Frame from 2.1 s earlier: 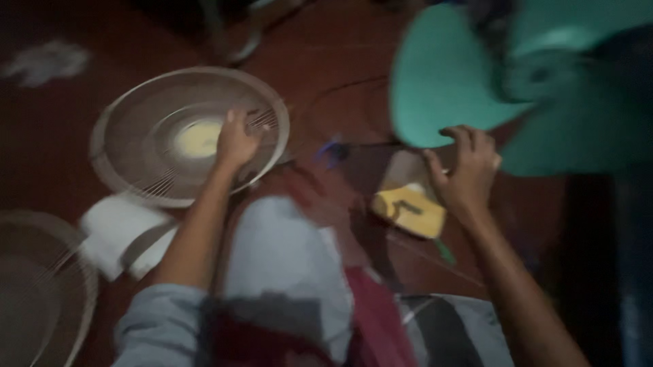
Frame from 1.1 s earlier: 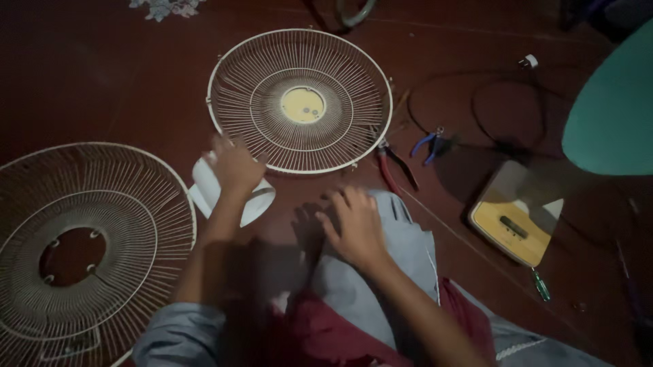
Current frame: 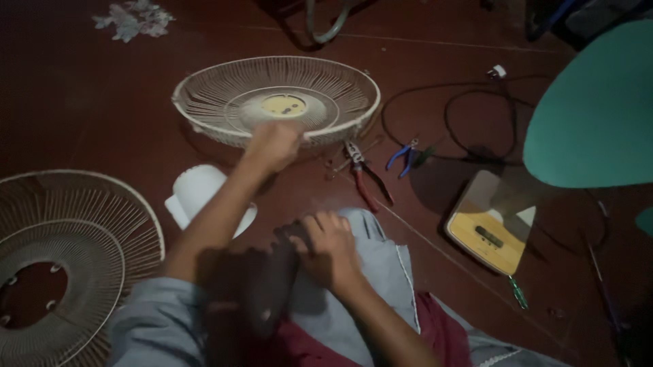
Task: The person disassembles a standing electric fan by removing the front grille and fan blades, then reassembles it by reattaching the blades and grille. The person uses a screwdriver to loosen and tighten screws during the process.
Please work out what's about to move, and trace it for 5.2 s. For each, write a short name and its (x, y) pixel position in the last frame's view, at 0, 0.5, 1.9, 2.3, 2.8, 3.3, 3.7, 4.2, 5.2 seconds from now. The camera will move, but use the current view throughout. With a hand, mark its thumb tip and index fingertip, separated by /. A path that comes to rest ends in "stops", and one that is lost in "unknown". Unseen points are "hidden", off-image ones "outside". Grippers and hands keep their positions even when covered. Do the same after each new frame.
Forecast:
wire fan grille with center hole: (46, 283) (46, 283) outside outside (60, 150) (55, 218) (262, 116) (310, 92) (284, 119)
left hand: (300, 140)/(300, 137) (292, 185)/(296, 179) (38, 194)/(38, 183) outside outside (54, 69)/(63, 56) (400, 111)/(377, 46) (239, 317)/(222, 295) outside/(209, 360)
right hand: (294, 241)/(300, 221) (298, 240)/(304, 221) (297, 238)/(303, 215) (301, 226)/(311, 206) (332, 215)/(342, 199) (251, 245)/(274, 185) (285, 195)/(312, 157) (365, 172)/(356, 152) (365, 166)/(357, 143)

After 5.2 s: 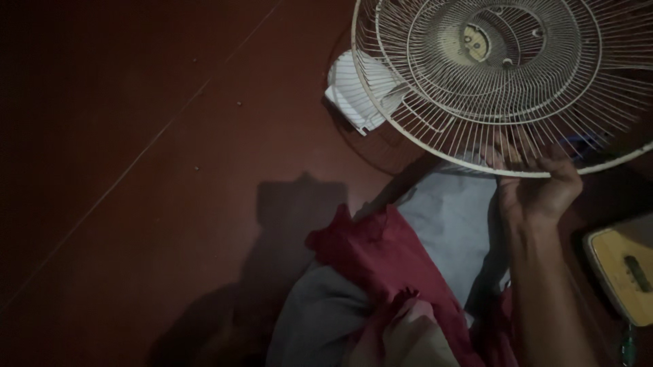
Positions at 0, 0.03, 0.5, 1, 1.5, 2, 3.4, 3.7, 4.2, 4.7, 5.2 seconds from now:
wire fan grille with center hole: (505, 56) (505, 56) (511, 54) (518, 84) (516, 97) (530, 97) (482, 115) (497, 116) (498, 112) (503, 77) outside
left hand: (256, 292)/(259, 260) (255, 291)/(260, 259) (246, 185)/(219, 155) (251, 109)/(202, 91) (232, 85)/(206, 76) unknown
right hand: (546, 160)/(543, 132) (546, 159)/(543, 132) (548, 158)/(546, 134) (548, 211)/(558, 188) (563, 227)/(568, 201) (582, 227)/(591, 203) (530, 190)/(540, 164) (546, 188)/(548, 160) (547, 190)/(554, 164) (525, 208)/(536, 189) outside

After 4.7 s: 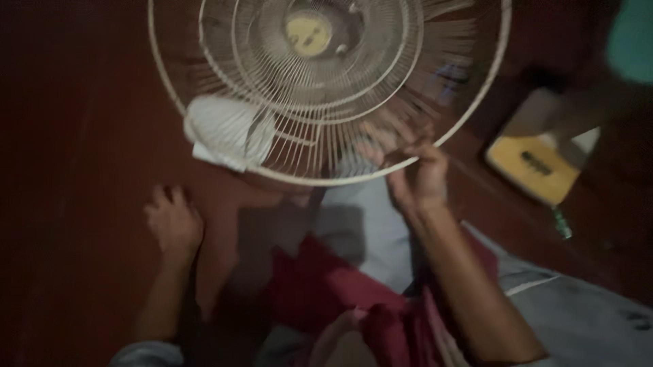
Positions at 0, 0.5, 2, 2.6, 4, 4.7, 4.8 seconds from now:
wire fan grille with center hole: (329, 46) outside outside outside outside outside outside
green three-blade fan propeller: (633, 43) (633, 43) outside outside outside outside outside
left hand: (188, 204)/(178, 189) (143, 47)/(142, 40) outside outside outside outside outside
right hand: (411, 149)/(413, 126) (527, 119)/(539, 57) unknown

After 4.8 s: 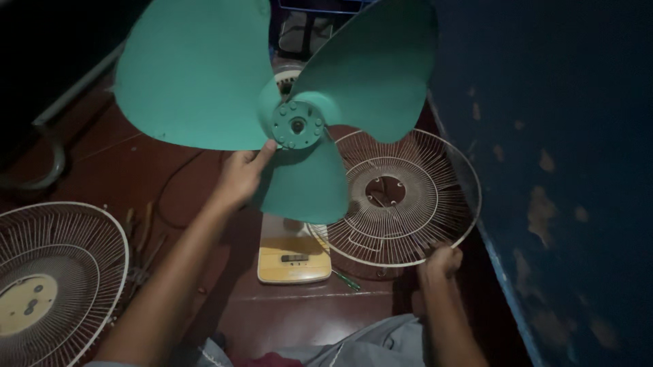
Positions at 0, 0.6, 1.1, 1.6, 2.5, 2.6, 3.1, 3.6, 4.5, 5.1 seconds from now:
green three-blade fan propeller: (298, 125) (303, 123) (304, 135) (297, 132) (260, 139) (260, 139) (262, 137) (262, 136) (260, 128) (220, 133)
fan body with motor and yellow-white base: (294, 253) (294, 253) (294, 253) (294, 253) (262, 267) (264, 269) (268, 261) stops
small green-handled screwdriver: (348, 281) (348, 281) (348, 281) (348, 281) (348, 281) hidden hidden hidden hidden (336, 275)
left hand: (271, 142)/(273, 150) (273, 136)/(263, 166) (272, 122)/(254, 145) (275, 96)/(273, 98) (255, 98)/(258, 91) (256, 97)/(257, 92) (259, 97)/(255, 99) (258, 96)/(255, 97) (264, 160)/(276, 113) (225, 164)/(245, 131)
right hand: (436, 245)/(445, 241) (381, 157)/(373, 153) (380, 125)/(376, 119) (327, 124)/(322, 134) (281, 151)/(268, 154) (282, 150)/(269, 152) (283, 145)/(271, 148) (283, 143)/(270, 147) (330, 260)/(341, 271) (342, 283)/(344, 282)

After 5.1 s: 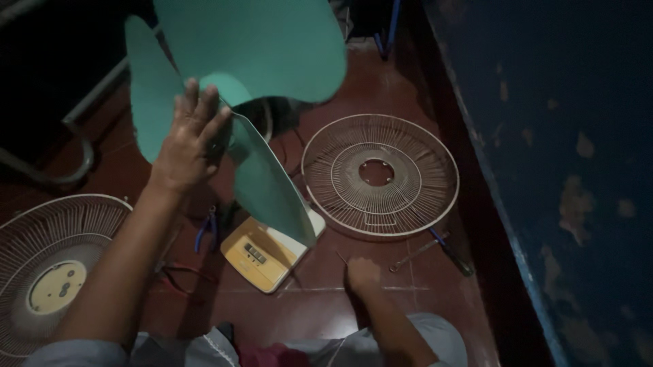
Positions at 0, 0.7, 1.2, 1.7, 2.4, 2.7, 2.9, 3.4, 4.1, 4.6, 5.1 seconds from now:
green three-blade fan propeller: (212, 112) (204, 97) (191, 89) (192, 94) (193, 92) (197, 93) (197, 90) (198, 91) (197, 89) (205, 90) (198, 90)
fan body with motor and yellow-white base: (267, 245) (264, 232) stops
small green-handled screwdriver: (344, 261) (329, 182) (258, 160) (246, 140) (242, 135) (239, 132) (239, 130) (237, 127) (234, 126) (244, 127) (256, 130)
left hand: (222, 145)/(235, 109) (239, 119)/(159, 43) (201, 104)/(152, 30) (201, 96)/(162, 31) (205, 89)/(171, 36) (208, 90)/(174, 35) (207, 93)/(163, 38) (212, 94)/(157, 39) (211, 92)/(156, 37) (209, 95)/(162, 44) (208, 93)/(168, 32)
right hand: (353, 269)/(355, 268) (319, 186)/(317, 184) (242, 155)/(256, 164) (224, 133)/(237, 143) (225, 125)/(242, 138) (224, 120)/(241, 137) (227, 121)/(244, 144) (228, 115)/(244, 140) (226, 121)/(237, 143) (239, 124)/(256, 144) (230, 132)/(239, 139)

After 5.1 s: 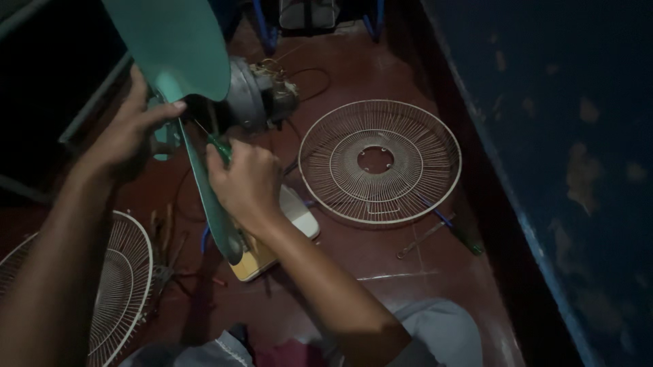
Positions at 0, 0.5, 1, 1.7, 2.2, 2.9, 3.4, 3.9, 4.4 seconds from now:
small green-handled screwdriver: (217, 145) (209, 135) (205, 122) (206, 134) (233, 141) (270, 151) (222, 195) (226, 201) (254, 204)
left hand: (184, 109)/(139, 51) (178, 101)/(143, 56) (178, 101)/(140, 52) (171, 100)/(140, 53) (174, 101)/(137, 59) (177, 105)/(138, 61) (175, 108)/(143, 61) (179, 112)/(141, 60) (162, 91)/(156, 78)
right hand: (210, 147)/(222, 152) (213, 144)/(218, 143) (211, 134)/(210, 121) (209, 142)/(215, 133) (204, 115)/(223, 125) (258, 156)/(261, 153) (231, 177)/(214, 150) (232, 192)/(204, 147) (238, 183)/(227, 164)

